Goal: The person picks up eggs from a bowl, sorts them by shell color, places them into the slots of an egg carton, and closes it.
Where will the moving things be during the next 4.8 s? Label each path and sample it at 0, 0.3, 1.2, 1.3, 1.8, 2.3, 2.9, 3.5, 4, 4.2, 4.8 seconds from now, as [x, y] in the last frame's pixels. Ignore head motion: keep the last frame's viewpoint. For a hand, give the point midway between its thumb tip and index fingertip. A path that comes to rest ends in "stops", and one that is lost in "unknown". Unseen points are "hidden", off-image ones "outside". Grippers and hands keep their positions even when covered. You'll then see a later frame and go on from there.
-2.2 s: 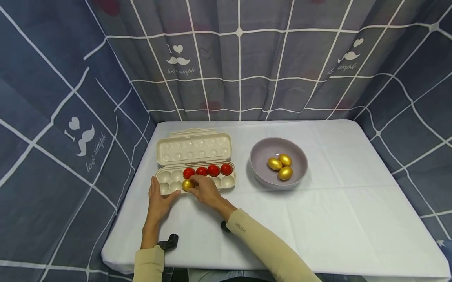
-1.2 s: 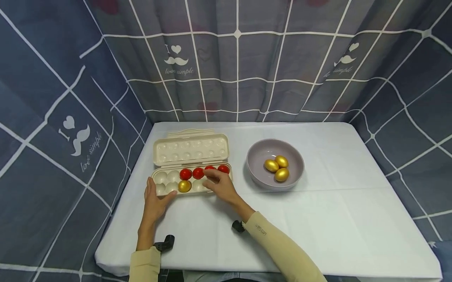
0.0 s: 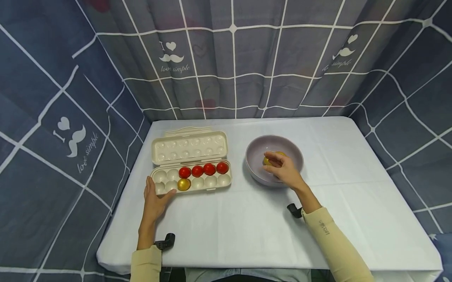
golden egg: [268, 162] [268, 162] [260, 164] [257, 165] [256, 166] [256, 164] [254, 154] [236, 161] [208, 176] [201, 179] [197, 182]
right hand: [263, 161] [268, 158] [259, 161] [257, 163] [254, 167] [253, 163] [253, 154] [235, 162] [204, 178] [197, 180] [192, 182]

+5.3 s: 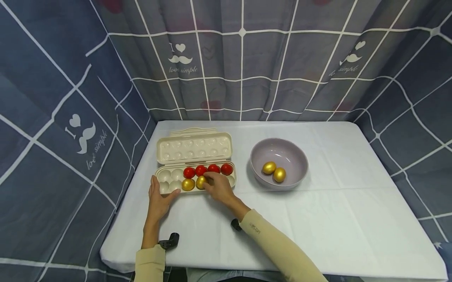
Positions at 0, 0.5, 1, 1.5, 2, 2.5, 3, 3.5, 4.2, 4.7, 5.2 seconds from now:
golden egg: [268, 168] [268, 168] [268, 168] [268, 168] [271, 167] [270, 167] [265, 163] [260, 164] [260, 166] [260, 160] [253, 157]
right hand: [200, 181] [211, 179] [239, 170] [267, 165] [267, 167] [266, 168] [263, 164] [258, 165] [257, 169] [258, 162] [252, 159]

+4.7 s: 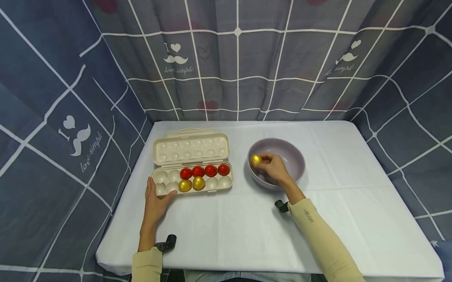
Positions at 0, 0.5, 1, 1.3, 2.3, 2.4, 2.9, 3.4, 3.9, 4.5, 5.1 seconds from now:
golden egg: [256, 161] [249, 158] [231, 166] [216, 175] [211, 182] stops
right hand: [255, 162] [249, 159] [230, 167] [213, 176] [209, 185] [209, 185] [209, 183] [222, 171] [243, 163] [266, 158] [267, 158]

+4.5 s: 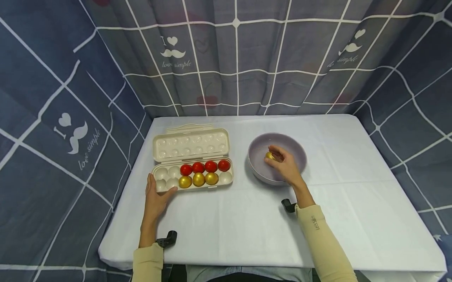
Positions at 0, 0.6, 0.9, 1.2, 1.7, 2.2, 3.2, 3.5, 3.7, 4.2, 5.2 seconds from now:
golden egg: [270, 157] [270, 158] [267, 161] [262, 165] [258, 165] [259, 166] [262, 162] [264, 159] [265, 158] [248, 161] [223, 177]
right hand: [266, 154] [268, 154] [267, 156] [262, 160] [259, 164] [257, 169] [262, 162] [264, 159] [263, 158] [245, 163] [220, 178]

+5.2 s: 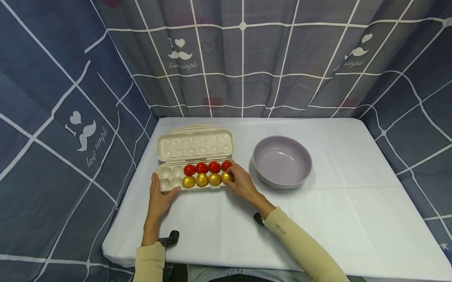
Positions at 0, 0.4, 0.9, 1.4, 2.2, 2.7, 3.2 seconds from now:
cream plastic egg carton: [196, 159] [196, 159] [196, 159] [197, 161] [192, 177] [194, 179] hidden
right hand: [224, 179] [226, 167] [229, 146] [230, 141] [219, 176] [215, 187] unknown

